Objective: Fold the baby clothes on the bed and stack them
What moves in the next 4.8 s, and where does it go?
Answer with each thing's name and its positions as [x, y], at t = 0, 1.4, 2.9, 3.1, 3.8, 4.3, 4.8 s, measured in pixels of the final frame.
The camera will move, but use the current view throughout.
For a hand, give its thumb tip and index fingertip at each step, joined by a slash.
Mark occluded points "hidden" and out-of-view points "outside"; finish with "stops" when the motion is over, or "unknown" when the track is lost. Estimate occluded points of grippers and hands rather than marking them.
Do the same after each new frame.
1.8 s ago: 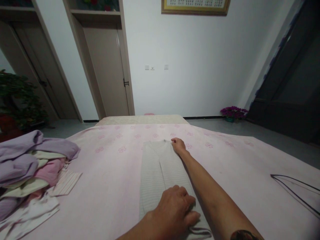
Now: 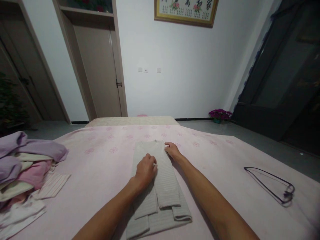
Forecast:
left hand: [155, 167]/[155, 165] [164, 205]/[171, 202] [145, 217]/[153, 210] [144, 218]/[153, 211] [144, 220]/[156, 208] [145, 219]/[155, 213] [146, 206]/[153, 202]

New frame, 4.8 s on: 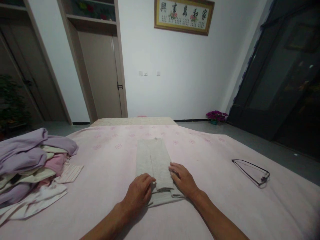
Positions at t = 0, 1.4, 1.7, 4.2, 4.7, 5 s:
left hand: [150, 185]/[156, 183] [155, 174]/[154, 164] [152, 189]/[153, 176] unknown
right hand: [172, 173]/[169, 168] [172, 174]/[169, 168] [172, 174]/[169, 168] [173, 174]/[168, 168] [171, 175]/[167, 171] [166, 188]/[165, 180]

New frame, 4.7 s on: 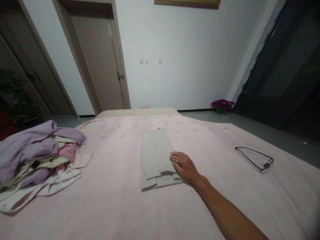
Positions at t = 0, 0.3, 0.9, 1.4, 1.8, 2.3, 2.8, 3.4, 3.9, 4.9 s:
right hand: [174, 162]/[170, 159] [169, 173]/[168, 166] [171, 167]/[169, 167] [170, 167]/[168, 169] [172, 164]/[169, 165] [175, 167]/[170, 164] [176, 167]/[170, 164] [183, 159]/[178, 159] [182, 163]/[175, 158] [178, 164]/[172, 159]

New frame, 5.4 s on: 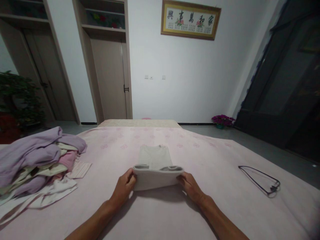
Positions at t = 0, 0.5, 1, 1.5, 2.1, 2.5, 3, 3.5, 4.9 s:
left hand: [137, 175]/[138, 179] [140, 166]/[139, 158] [136, 162]/[133, 155] [139, 168]/[141, 167] [142, 165]/[139, 164] [140, 162]/[139, 164] [141, 164]/[140, 164] [133, 185]/[143, 169] [135, 168]/[137, 174]
right hand: [176, 173]/[171, 174] [170, 163]/[168, 162] [175, 165]/[174, 157] [170, 172]/[166, 163] [172, 166]/[170, 159] [172, 164]/[171, 159] [174, 165]/[172, 164] [176, 177]/[170, 166] [175, 174]/[172, 174]

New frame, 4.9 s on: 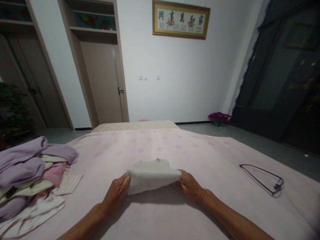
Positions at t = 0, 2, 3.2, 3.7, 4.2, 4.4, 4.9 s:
light grey ribbed baby top: [153, 177] [156, 169] [152, 178] stops
right hand: [175, 180]/[172, 180] [163, 162]/[165, 156] [178, 177]/[173, 176] [178, 181]/[170, 177] [178, 180]/[174, 179] [179, 181]/[175, 180] [162, 193]/[157, 174]

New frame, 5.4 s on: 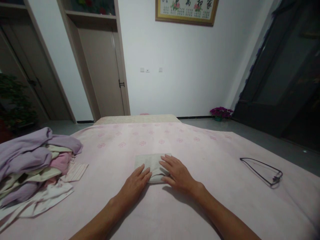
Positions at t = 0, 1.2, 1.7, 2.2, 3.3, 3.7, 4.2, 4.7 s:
light grey ribbed baby top: [154, 168] [180, 137] [185, 137] stops
left hand: [143, 181]/[153, 174] [130, 163]/[131, 158] [132, 166]/[133, 160] [133, 168]/[136, 164] [133, 169]/[138, 164] [133, 168]/[139, 164] [132, 168]/[137, 164] [98, 153]/[100, 145]
right hand: [163, 179]/[160, 165] [185, 135]/[185, 131] [183, 140]/[184, 136] [181, 141]/[180, 138] [159, 142]/[158, 137] [157, 141]/[157, 138] [152, 153]/[155, 146] [144, 171]/[145, 161]

